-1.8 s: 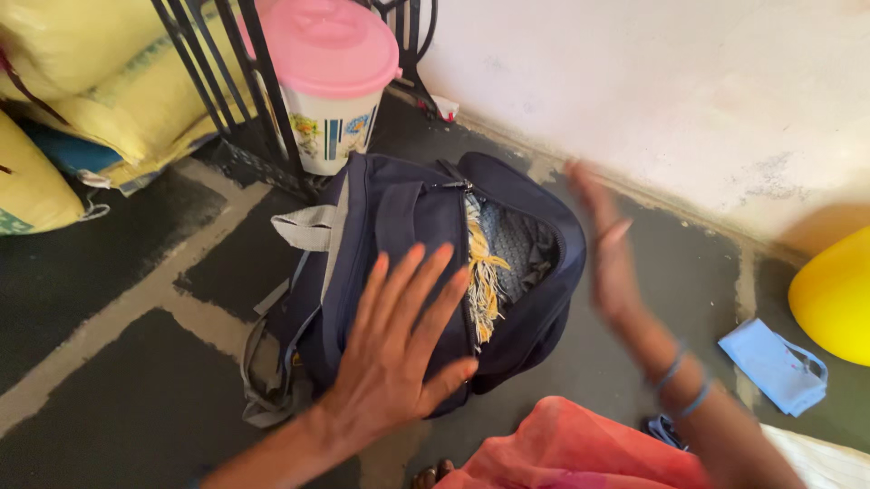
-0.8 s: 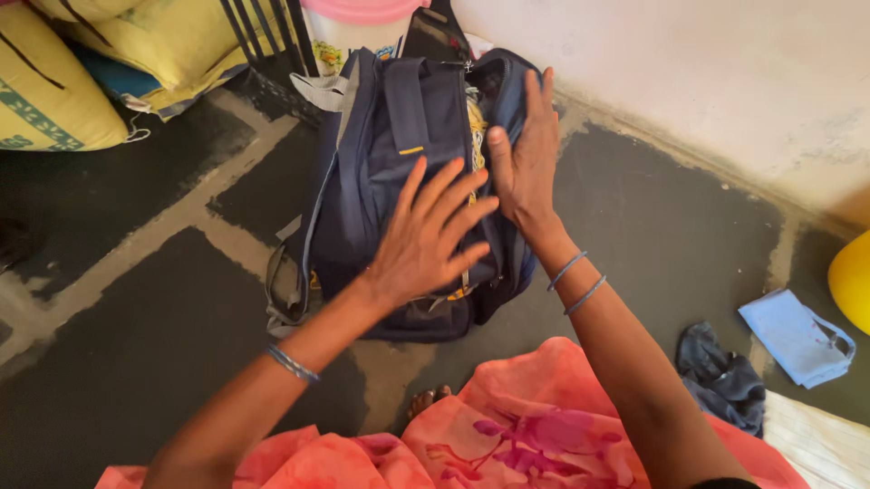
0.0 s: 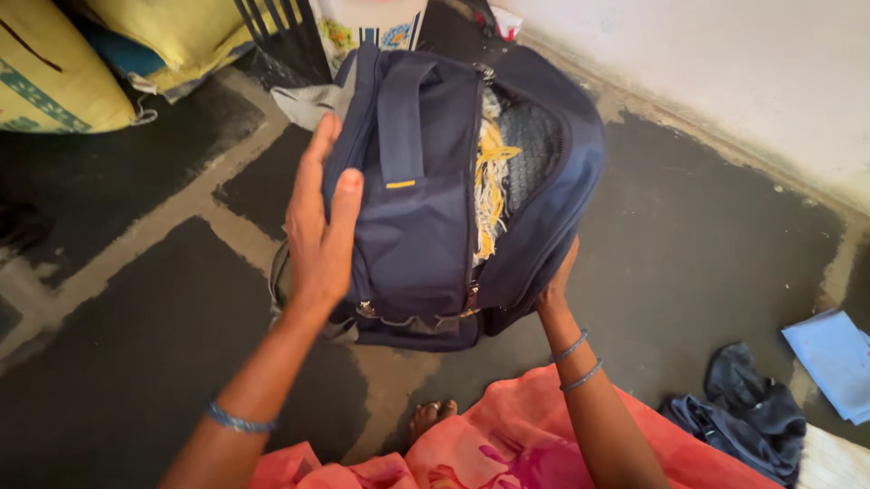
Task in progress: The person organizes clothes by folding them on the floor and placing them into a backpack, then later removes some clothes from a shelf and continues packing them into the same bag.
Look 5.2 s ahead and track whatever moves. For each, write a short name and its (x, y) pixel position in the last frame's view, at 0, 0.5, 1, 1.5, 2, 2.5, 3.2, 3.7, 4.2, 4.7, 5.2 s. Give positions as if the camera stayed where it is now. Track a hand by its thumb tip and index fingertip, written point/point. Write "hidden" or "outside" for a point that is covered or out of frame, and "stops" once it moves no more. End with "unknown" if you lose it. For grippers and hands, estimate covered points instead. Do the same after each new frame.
navy blue backpack: (442, 197) (446, 190) (448, 171) (401, 174) (436, 203) (439, 193) (437, 185) (437, 188) (456, 181) (443, 235) (443, 182)
left hand: (357, 176)/(322, 118) (322, 141)/(318, 93) (338, 137)/(338, 83) (345, 177)/(318, 122) (419, 130)/(413, 65) (468, 72)/(462, 45) (472, 16)/(474, 11) (465, 29)/(468, 27) (481, 15)/(481, 19) (443, 96)/(461, 79) (402, 89)/(382, 28)
right hand: (558, 228)/(548, 211) (540, 236)/(553, 194) (469, 272)/(517, 244) (515, 245)/(544, 210) (443, 172)/(448, 122) (467, 156)/(469, 116) (462, 133)/(463, 110) (459, 122)/(466, 74) (543, 23)/(514, 10) (495, 127)/(457, 108) (511, 32)/(495, 52)

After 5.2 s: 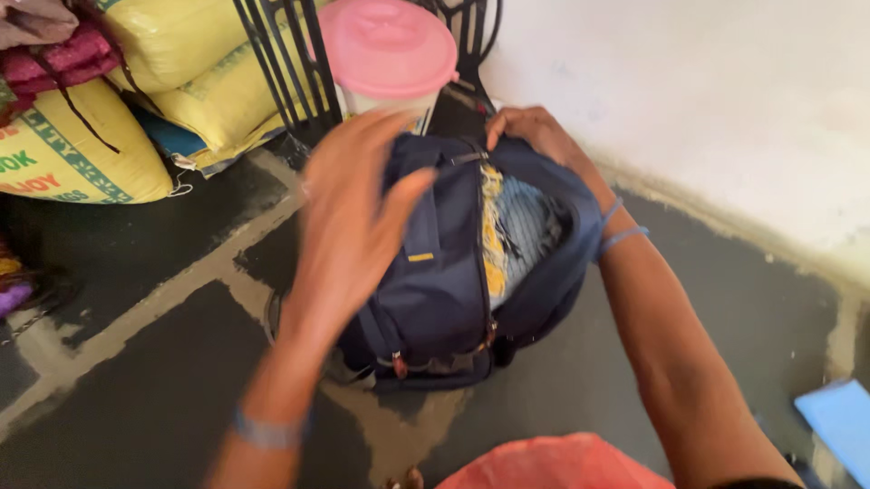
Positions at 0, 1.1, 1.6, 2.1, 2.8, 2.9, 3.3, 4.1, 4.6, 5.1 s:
navy blue backpack: (449, 258) (468, 267) (468, 261) (473, 263) (480, 263) (481, 263) (491, 279) (477, 309) (467, 301) (475, 285)
left hand: (413, 188)/(398, 142) (538, 199)/(536, 178) (513, 197)/(519, 183) (538, 169)/(534, 168) (547, 167)/(529, 160) (543, 167)/(528, 166) (451, 245)/(450, 246) (394, 308)/(401, 298) (390, 314)/(400, 297) (371, 332)/(387, 298)
right hand: (507, 131)/(494, 147) (565, 197)/(563, 170) (559, 197)/(555, 170) (547, 197)/(544, 170) (557, 176)/(562, 163) (563, 173)/(565, 165) (582, 180)/(586, 169) (456, 307)/(430, 278) (449, 279)/(438, 269) (473, 254)/(457, 243)

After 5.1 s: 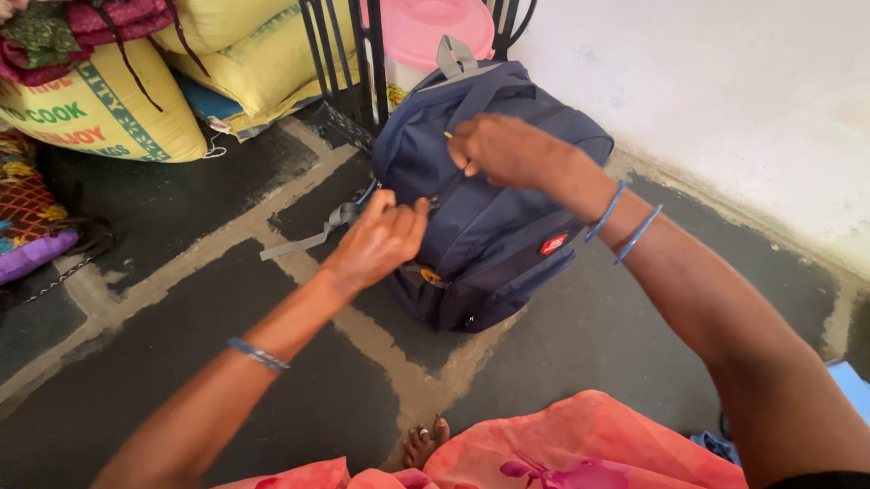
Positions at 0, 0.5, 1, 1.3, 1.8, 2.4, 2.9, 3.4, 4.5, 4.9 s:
navy blue backpack: (483, 197) (489, 191) (496, 199) (492, 200) (492, 182) (469, 191) (484, 191) (500, 192) stops
left hand: (400, 230)/(414, 203) (399, 272)/(409, 249) (454, 316)/(455, 319) (457, 312)/(444, 302) (464, 292)/(467, 272) (469, 275)/(474, 278) (475, 289)/(475, 289) (515, 249)/(513, 252) (544, 309)/(554, 290) (553, 312)/(558, 289)
right hand: (482, 175)/(471, 163) (478, 162)/(473, 154) (508, 199)/(503, 187) (533, 226)/(535, 210) (571, 220)/(561, 206) (566, 221)/(563, 203) (564, 223)/(557, 204) (530, 262)/(528, 232) (596, 182)/(597, 181) (579, 220)/(568, 214)

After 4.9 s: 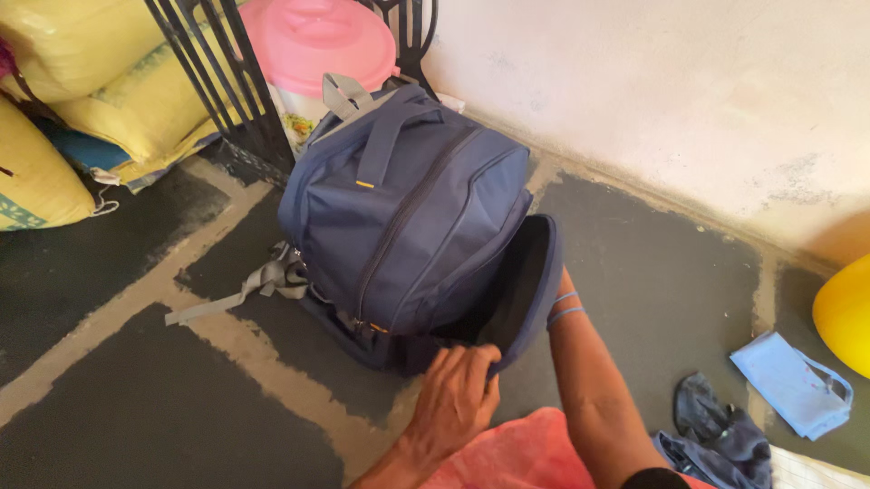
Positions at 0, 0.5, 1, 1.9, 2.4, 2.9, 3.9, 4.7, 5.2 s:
navy blue backpack: (415, 231) (418, 231) (394, 214) (378, 102) (370, 91) (355, 72) hidden hidden hidden
left hand: (495, 378)/(496, 351) (482, 281)/(488, 238) (432, 196)/(409, 146) (497, 192)/(508, 164) unknown
right hand: (527, 231)/(514, 225) (596, 191)/(606, 185) (474, 123)/(485, 93) (469, 144)/(456, 116) (624, 128)/(609, 65) outside unknown

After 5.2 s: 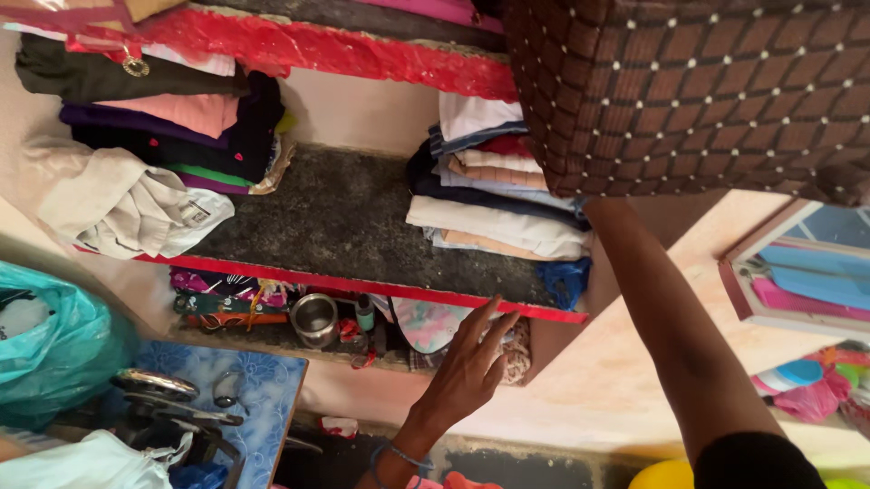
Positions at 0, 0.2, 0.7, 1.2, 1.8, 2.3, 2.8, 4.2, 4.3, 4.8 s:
folded white shirt with blue striped garment: (478, 118) (481, 121) (476, 113) (489, 124) (489, 115) (477, 114) (469, 152) (371, 277) stops
folded maroon and cream garments: (503, 147) (503, 147) (503, 147) (503, 147) (503, 147) (503, 147) (503, 147) (503, 147) (503, 147) (474, 128)
left hand: (505, 357)/(514, 311) (488, 358)/(498, 312) (490, 362)/(501, 316) (492, 358)/(494, 312) (535, 182)/(531, 139) (531, 200)/(529, 155) (490, 198)/(487, 185) (356, 310)/(359, 289) (358, 306)/(360, 288) (361, 303)/(361, 289)
right hand: (554, 134)/(559, 97) (563, 110)/(571, 69) (538, 102)/(540, 59) (571, 132)/(578, 88) (561, 129)/(561, 81) (550, 130)/(542, 82) (516, 192)/(491, 139) (405, 311)/(395, 271) (452, 262)/(443, 230) (567, 136)/(590, 111)

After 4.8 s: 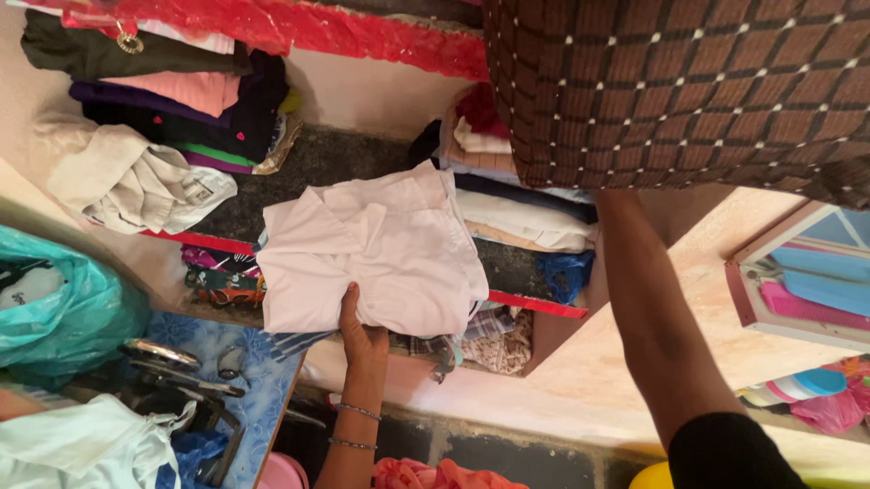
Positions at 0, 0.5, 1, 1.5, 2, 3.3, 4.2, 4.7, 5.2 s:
folded white shirt with blue striped garment: (370, 255) (369, 261) (365, 288) (370, 308) (370, 311) (364, 415) outside outside outside
folded maroon and cream garments: (483, 113) (478, 110) (312, 217) (348, 233) (345, 234) outside outside outside outside
folded peach pinstriped shirt: (476, 155) (476, 155) (476, 155) (470, 130) (484, 102) (382, 326) outside outside outside
left hand: (353, 287)/(356, 273) (353, 289)/(358, 275) (349, 290)/(355, 275) (349, 292)/(357, 276) (349, 293)/(357, 278) (366, 372)/(367, 356) outside outside outside
right hand: (578, 124)/(604, 99) (554, 117)/(577, 83) (379, 235)/(367, 193) (428, 209)/(439, 174) (471, 165)/(485, 138) (406, 368)/(371, 321) outside outside outside

